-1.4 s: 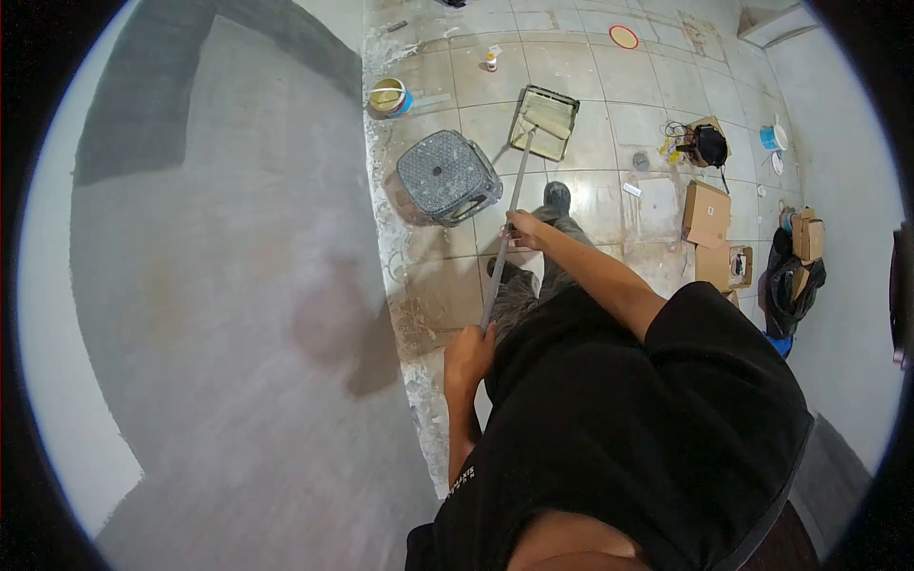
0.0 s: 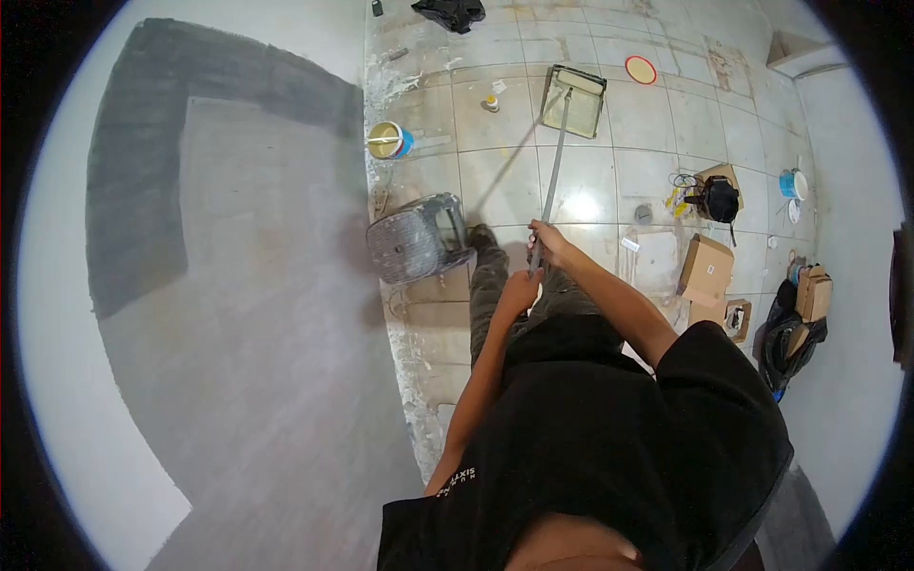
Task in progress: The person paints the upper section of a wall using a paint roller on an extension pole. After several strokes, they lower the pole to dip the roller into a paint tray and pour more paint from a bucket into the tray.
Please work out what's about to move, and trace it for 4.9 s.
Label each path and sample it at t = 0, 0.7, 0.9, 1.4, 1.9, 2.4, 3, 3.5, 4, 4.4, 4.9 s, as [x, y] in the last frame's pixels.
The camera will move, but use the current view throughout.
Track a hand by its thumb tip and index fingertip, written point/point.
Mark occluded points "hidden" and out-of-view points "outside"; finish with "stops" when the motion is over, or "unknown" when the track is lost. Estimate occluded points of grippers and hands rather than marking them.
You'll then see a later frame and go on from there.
paint roller on extension pole: [551, 186] [603, 184] [604, 213] [596, 204] [597, 189] [560, 148] [555, 166] [573, 203] [558, 228] [553, 204] [561, 130]
blue and white paint bucket: [388, 140] [388, 140] [388, 140] [388, 140] [388, 140] [388, 140] [392, 138] [439, 131] [516, 140] [543, 131] [561, 132]
gray plastic stool: [417, 238] [388, 260] [389, 260] [389, 254] [390, 242] stops
left hand: [542, 268]/[533, 289] [406, 260]/[407, 266] [382, 257]/[384, 266] [399, 204]/[400, 215] [390, 154]/[386, 161] [375, 141]/[374, 136] [385, 140]/[382, 138] [435, 131]/[429, 128] [511, 139]/[505, 134] [553, 129]/[547, 126] [581, 113]/[575, 111]
right hand: [531, 222]/[527, 227] [562, 222]/[566, 234] [565, 261]/[578, 265] [572, 224]/[574, 241] [545, 192]/[549, 210] [477, 163]/[475, 173] [470, 165]/[466, 175] [550, 200]/[546, 209] [561, 257]/[564, 264] [566, 218]/[562, 226] [584, 150]/[570, 141]

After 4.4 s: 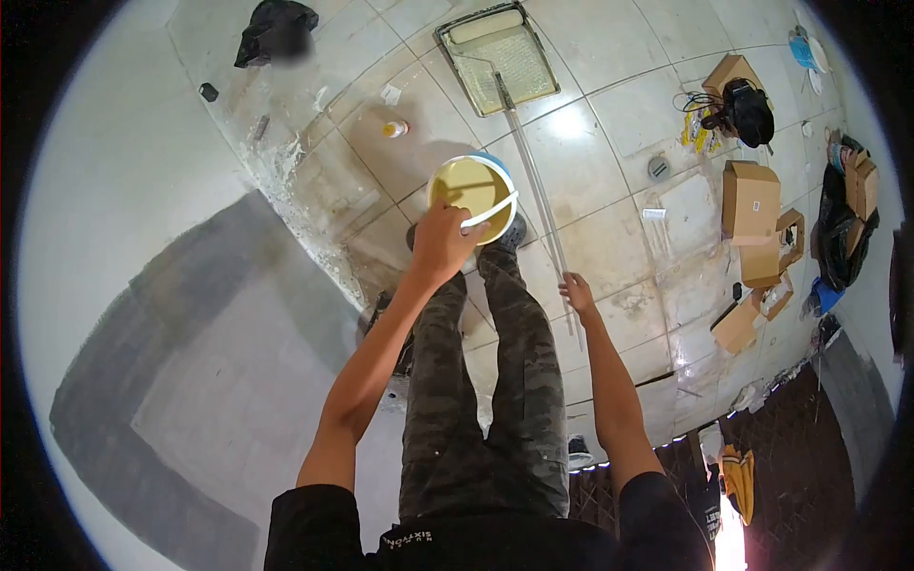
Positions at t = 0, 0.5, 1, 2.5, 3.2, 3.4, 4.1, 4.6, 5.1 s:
paint roller on extension pole: [540, 193] [501, 93] stops
blue and white paint bucket: [473, 197] [502, 170] [509, 113] [523, 104] [527, 96] [529, 96] [530, 97] stops
left hand: [483, 226]/[471, 220] [516, 202]/[503, 199] [527, 102]/[514, 107] [532, 83]/[526, 87] [538, 76]/[530, 83] [538, 74]/[532, 81] [543, 73]/[536, 78] [543, 75]/[536, 81] [541, 82]/[535, 86]
right hand: [563, 273]/[563, 273] [550, 183]/[523, 172] [548, 132]/[525, 125] [556, 144]/[532, 156] [560, 138]/[538, 149] [561, 137]/[539, 147] [562, 139]/[539, 150] stops

